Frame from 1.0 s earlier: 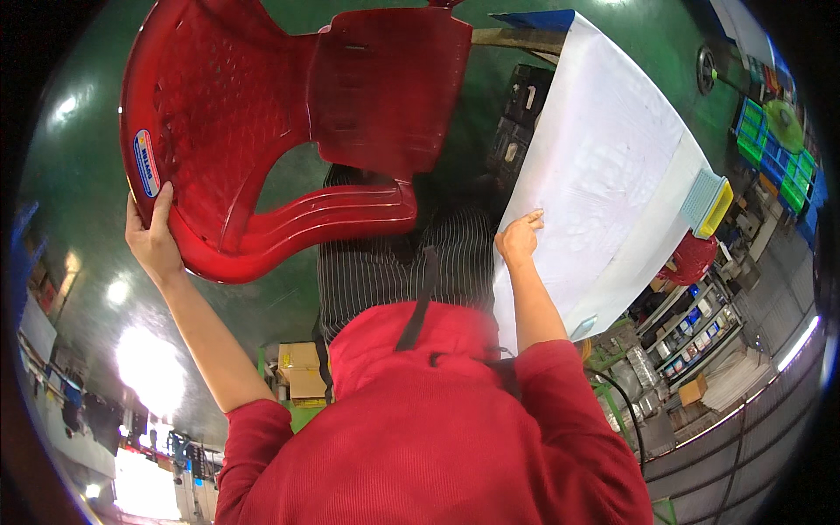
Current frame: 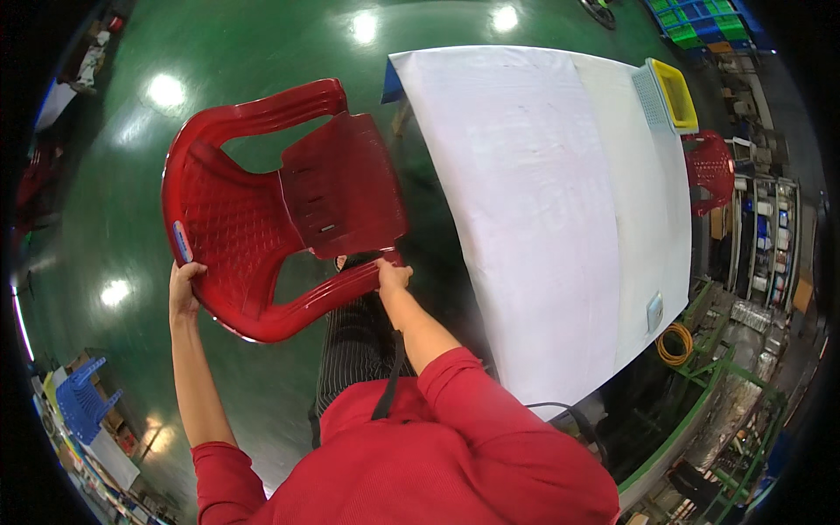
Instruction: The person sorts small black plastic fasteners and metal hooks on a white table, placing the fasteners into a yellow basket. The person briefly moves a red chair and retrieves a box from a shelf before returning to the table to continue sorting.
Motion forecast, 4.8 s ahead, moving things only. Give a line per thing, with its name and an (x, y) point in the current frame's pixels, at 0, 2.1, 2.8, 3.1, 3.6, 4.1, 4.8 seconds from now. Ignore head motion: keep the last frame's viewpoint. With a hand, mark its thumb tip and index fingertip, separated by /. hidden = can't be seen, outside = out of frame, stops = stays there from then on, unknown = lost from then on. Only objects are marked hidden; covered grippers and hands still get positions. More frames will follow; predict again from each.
left hand: (201, 268)/(201, 241) (133, 255)/(136, 258) (71, 134)/(74, 134) (97, 124)/(100, 128) unknown
right hand: (377, 262)/(407, 267) (76, 122)/(77, 121) (156, 17)/(158, 18) unknown

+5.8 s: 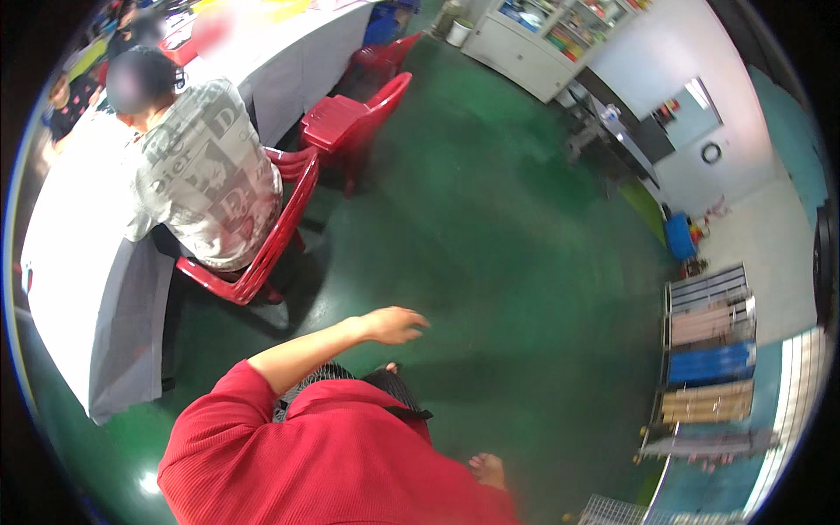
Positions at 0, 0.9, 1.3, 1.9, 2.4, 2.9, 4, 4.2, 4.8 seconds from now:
left hand: (413, 340)/(422, 329) (478, 95)/(479, 93) (408, 76)/(405, 78) (392, 122)/(381, 129) (351, 82)/(345, 88) (284, 52)/(279, 54) (116, 129)/(109, 137) (107, 127)/(102, 135) (129, 91)/(131, 93)
right hand: (485, 453)/(481, 452) (546, 219)/(541, 224) (516, 92)/(514, 96) (380, 36)/(376, 39) (313, 32)/(307, 36) (305, 43)/(302, 48) (167, 97)/(162, 89) (164, 98)/(161, 88) (140, 87)/(148, 77)

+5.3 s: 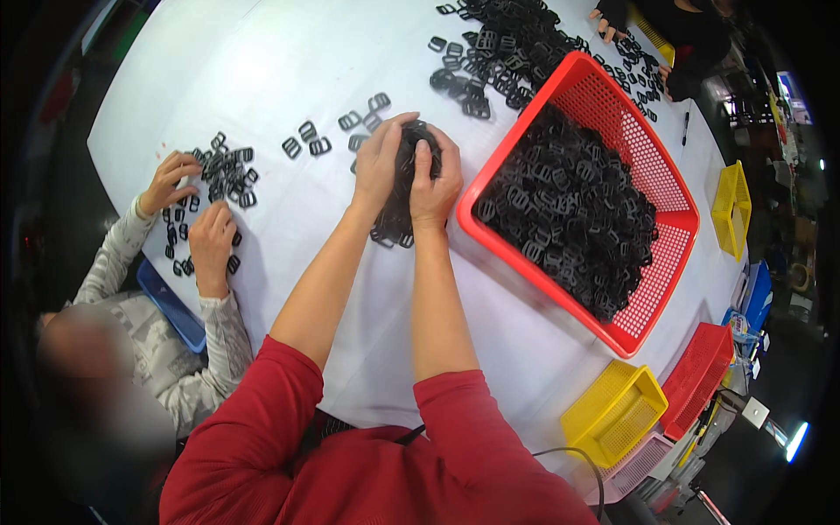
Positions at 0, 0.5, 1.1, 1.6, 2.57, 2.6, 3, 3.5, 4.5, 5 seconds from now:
yellow plastic basket: (614, 413) (614, 413) (614, 413) (614, 413) (589, 407) (584, 414) (379, 444) (392, 443) stops
large bunch of black plastic buckles: (409, 173) (447, 316) (457, 357) stops
black plastic buckle: hidden hidden hidden hidden hidden hidden hidden hidden (478, 425) (461, 433)
left hand: (395, 125)/(415, 119) (447, 285)/(459, 267) (412, 311)/(425, 302) (464, 393)/(480, 394) (415, 460)/(432, 449) (396, 463)/(415, 448) (316, 437)/(316, 419) (341, 418)/(343, 408) (423, 413)/(433, 410) (447, 396)/(454, 389)
right hand: (421, 143)/(430, 130) (465, 292)/(473, 274) (546, 376)/(557, 376) (576, 453)/(593, 448) (570, 469)/(578, 462) (559, 478)/(569, 472) (421, 475)/(436, 476) (438, 468)/(446, 469) (497, 424)/(499, 417) (468, 428)/(476, 424)

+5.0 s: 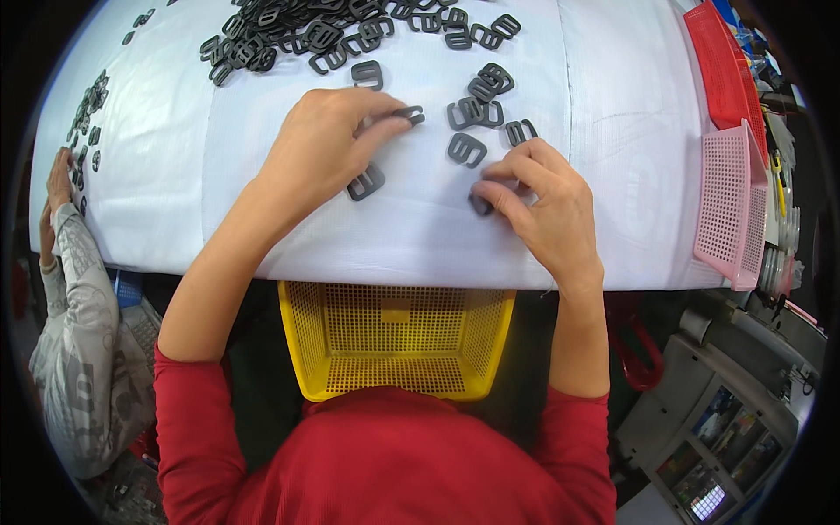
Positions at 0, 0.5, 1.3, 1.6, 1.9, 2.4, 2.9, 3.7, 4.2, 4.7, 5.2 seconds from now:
black plastic buckle: (482, 201) (473, 238) stops
black plastic buckle: hidden hidden (492, 69) (517, 71) (518, 81) (518, 81) (518, 81) (518, 81) (518, 81) hidden hidden
left hand: (392, 121)/(396, 103) (422, 107)/(430, 91) (404, 150)/(418, 118) (293, 122)/(303, 86) (334, 180)/(346, 151) (328, 133)/(334, 115) (304, 126)/(307, 103) (270, 160)/(286, 128) (301, 212)/(280, 139) (323, 122)/(310, 48) (304, 91)/(320, 43)
right hand: (489, 185)/(496, 163) (491, 128)/(497, 113) (492, 93)/(496, 75) (510, 82)/(508, 64) (406, 112)/(396, 91) (398, 214)/(392, 193) (492, 197)/(497, 168) (529, 139)/(537, 124) (488, 183)/(527, 128) (484, 130)/(465, 76) (522, 104)/(494, 68)

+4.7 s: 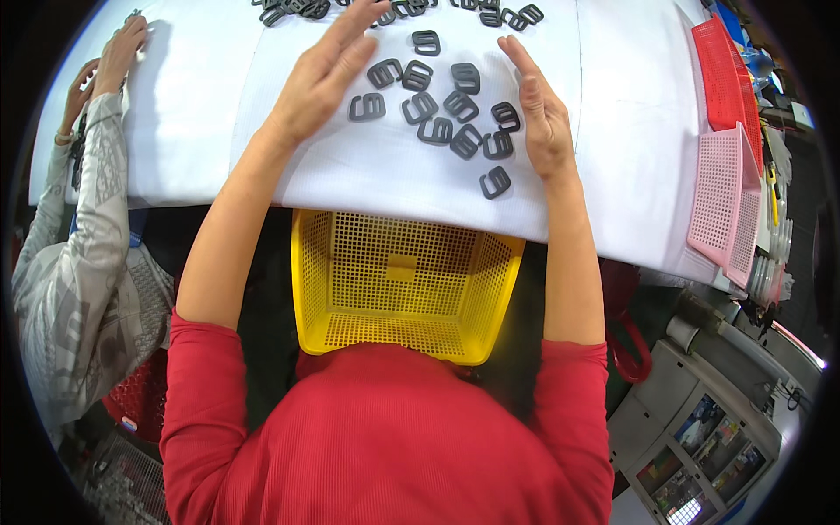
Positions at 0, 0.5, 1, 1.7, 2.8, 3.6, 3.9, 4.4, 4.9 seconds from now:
small handful of black plastic buckles: (444, 110) (444, 110) (439, 143) (399, 293) stops
left hand: (382, 56)/outside (370, 27)/outside (428, 162)/(445, 114) (460, 87)/(482, 57) (385, 106)/(387, 75) (373, 138)/(435, 74) (374, 132)/(335, 48) (390, 155)/(479, 154) (390, 125)/(421, 79)
right hand: (519, 84)/(502, 46) (549, 72)/(526, 44) (455, 159)/(462, 117) (503, 129)/(504, 104) (413, 129)/(419, 105) (407, 123)/(419, 96) (424, 123)/(429, 98) (411, 117)/(422, 97) (420, 142)/(424, 125)

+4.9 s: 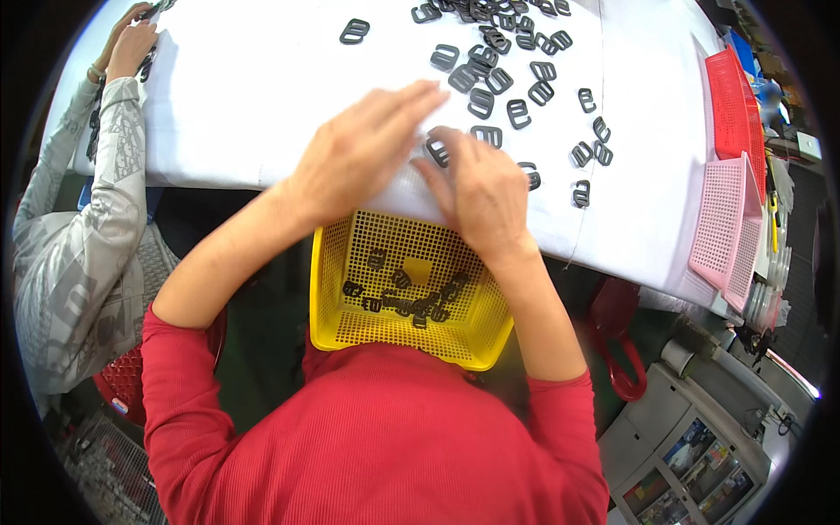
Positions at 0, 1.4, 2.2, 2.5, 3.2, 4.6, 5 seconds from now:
small handful of black plastic buckles: hidden (453, 96) (453, 96) (453, 96) (439, 94) (415, 269) (415, 269)
left hand: (416, 133)/(452, 91) (363, 43)/(370, 32) (460, 150)/(478, 129) (465, 119)/(465, 100) (409, 147)/(422, 40) (425, 103)/(438, 82) (450, 111)/(461, 89)
right hand: (443, 151)/(448, 135) (503, 89)/(504, 75) (530, 150)/(536, 135) (491, 176)/(499, 158) (457, 118)/(492, 76) (515, 153)/(527, 136) (534, 131)/(539, 125)

